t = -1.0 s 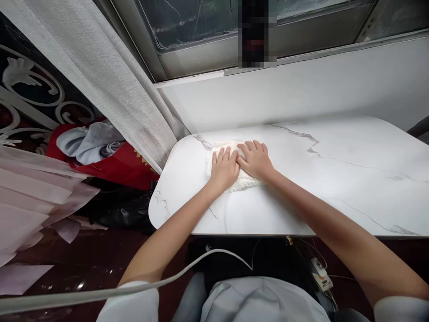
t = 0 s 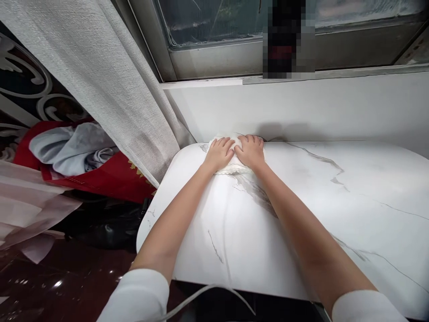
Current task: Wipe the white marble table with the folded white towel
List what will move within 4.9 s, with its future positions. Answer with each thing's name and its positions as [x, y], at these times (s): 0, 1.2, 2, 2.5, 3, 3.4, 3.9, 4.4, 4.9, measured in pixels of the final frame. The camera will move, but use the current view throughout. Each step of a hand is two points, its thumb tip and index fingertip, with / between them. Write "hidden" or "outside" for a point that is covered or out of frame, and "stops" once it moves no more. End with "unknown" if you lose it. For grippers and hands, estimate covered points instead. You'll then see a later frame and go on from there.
folded white towel: [233, 156] [216, 258] [209, 176] [213, 159] [205, 154] [205, 155] [195, 171] [183, 213] [175, 245]
left hand: [231, 149]/[234, 143] [204, 255]/[215, 229] [205, 170]/[207, 159] [207, 153]/[209, 145] [202, 146]/[203, 139] [201, 148]/[202, 141] [187, 166]/[189, 157] [174, 205]/[179, 189] [160, 239]/[170, 215]
right hand: [239, 146]/[238, 140] [207, 269]/[210, 226] [211, 170]/[214, 159] [213, 152]/[214, 145] [209, 147]/[208, 140] [207, 149]/[207, 141] [192, 171]/[194, 157] [179, 215]/[184, 190] [165, 256]/[171, 219]

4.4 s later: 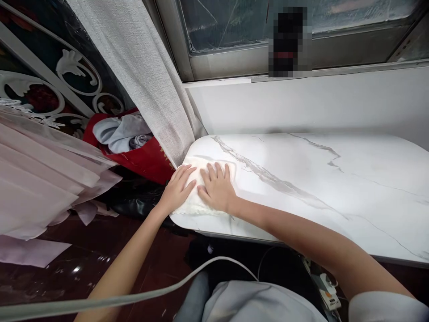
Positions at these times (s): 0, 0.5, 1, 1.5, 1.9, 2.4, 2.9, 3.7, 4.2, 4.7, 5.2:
folded white towel: [201, 187] [196, 208] [204, 181] [215, 153] [218, 147] [222, 143] [224, 143] [239, 204] [260, 213] [259, 160] [263, 144]
left hand: [194, 179]/[197, 169] [185, 202]/[191, 187] [198, 175]/[199, 162] [211, 144]/[214, 139] [212, 137]/[216, 133] [217, 131]/[220, 129] [219, 133]/[221, 130] [234, 196]/[232, 180] [258, 205]/[259, 185] [257, 151]/[258, 143] [260, 133]/[261, 129]
right hand: [198, 187]/[201, 170] [190, 213]/[192, 190] [203, 180]/[201, 167] [217, 147]/[217, 140] [219, 140]/[219, 134] [223, 134]/[222, 130] [226, 136]/[225, 131] [239, 199]/[237, 182] [261, 205]/[254, 186] [262, 148]/[256, 142] [267, 131]/[262, 128]

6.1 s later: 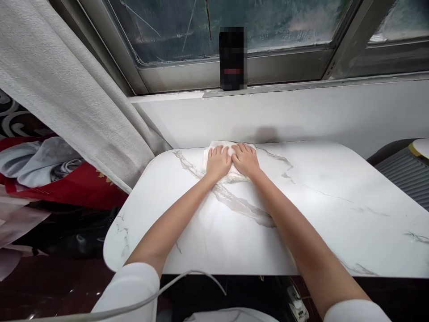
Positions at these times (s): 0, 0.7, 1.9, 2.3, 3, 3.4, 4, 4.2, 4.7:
folded white towel: [231, 162] [270, 229] [268, 160] [274, 158] [295, 199] [339, 258] [343, 222] [324, 198] [308, 167]
left hand: [227, 156]/[228, 148] [276, 229]/[269, 196] [266, 148]/[261, 141] [274, 146]/[268, 139] [302, 190]/[294, 172] [352, 254]/[333, 218] [351, 212]/[339, 190] [333, 188]/[326, 172] [317, 157]/[313, 149]
right hand: [235, 154]/[231, 148] [277, 214]/[267, 194] [270, 148]/[266, 142] [280, 145]/[276, 139] [302, 185]/[295, 172] [345, 241]/[329, 212] [346, 199]/[330, 184] [331, 179]/[319, 169] [316, 153]/[308, 146]

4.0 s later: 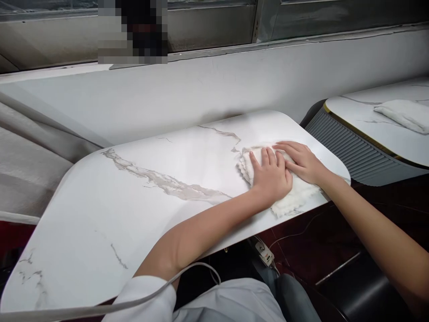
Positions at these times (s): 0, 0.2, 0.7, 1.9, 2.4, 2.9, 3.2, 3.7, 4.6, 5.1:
folded white towel: [282, 180] [268, 163] [255, 138] [286, 139] [317, 177] [324, 196] [324, 196] [298, 160] [268, 127] [266, 126]
left hand: [285, 169]/[277, 153] [272, 153]/[267, 139] [259, 127]/[256, 120] [286, 130]/[282, 121] [322, 170]/[312, 151] [337, 195]/[326, 171] [331, 189]/[318, 166] [300, 150]/[291, 135] [265, 115]/[264, 110] [262, 115]/[259, 110]
right hand: [281, 160]/[270, 150] [271, 145]/[261, 138] [258, 123]/[252, 118] [287, 126]/[282, 119] [319, 163]/[311, 148] [331, 190]/[328, 165] [321, 172]/[309, 157] [296, 138]/[295, 132] [269, 113]/[271, 106] [267, 112]/[265, 106]

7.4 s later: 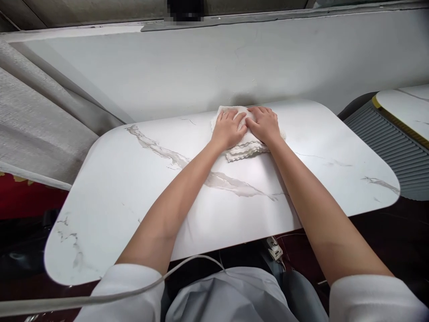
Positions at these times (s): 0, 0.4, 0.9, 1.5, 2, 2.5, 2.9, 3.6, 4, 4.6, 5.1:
folded white towel: [246, 134] [244, 125] [243, 122] [233, 132] [241, 192] [213, 224] [197, 183] [188, 141] [185, 129] [175, 130] [167, 149]
left hand: [244, 124]/[245, 114] [241, 113]/[242, 106] [238, 110]/[240, 103] [228, 124]/[229, 114] [237, 185]/[237, 163] [206, 218]/[211, 189] [191, 174]/[198, 156] [181, 127]/[190, 122] [177, 114]/[185, 110] [168, 116]/[175, 114] [157, 141]/[164, 132]
right hand: [249, 118]/[247, 111] [245, 106]/[245, 103] [244, 103]/[244, 100] [233, 121]/[235, 111] [240, 179]/[240, 159] [211, 209]/[210, 183] [195, 169]/[197, 154] [183, 123]/[185, 123] [179, 109]/[182, 112] [173, 111]/[175, 114] [162, 139]/[165, 131]

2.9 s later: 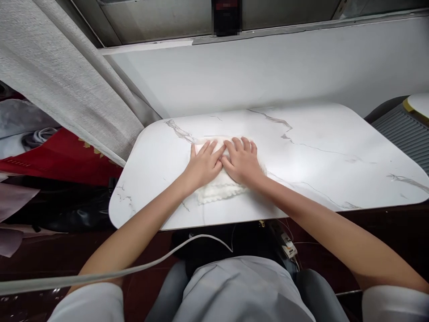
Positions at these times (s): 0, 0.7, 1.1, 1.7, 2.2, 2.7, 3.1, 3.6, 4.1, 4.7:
folded white towel: [223, 169] [215, 134] [213, 125] [204, 125] [198, 140] [175, 185] [151, 211] [140, 193] [164, 147] [168, 132]
left hand: [220, 159]/[225, 146] [211, 121]/[218, 118] [207, 111]/[214, 109] [200, 113]/[205, 111] [191, 132]/[196, 126] [170, 177]/[176, 164] [143, 203]/[154, 184] [134, 182]/[144, 169] [158, 140]/[165, 131] [162, 124]/[169, 117]
right hand: [224, 155]/[224, 144] [214, 118]/[214, 119] [211, 106]/[211, 110] [205, 109]/[205, 112] [196, 130]/[197, 125] [171, 178]/[172, 158] [141, 213]/[137, 188] [133, 188]/[138, 169] [162, 141]/[165, 130] [166, 124]/[169, 117]

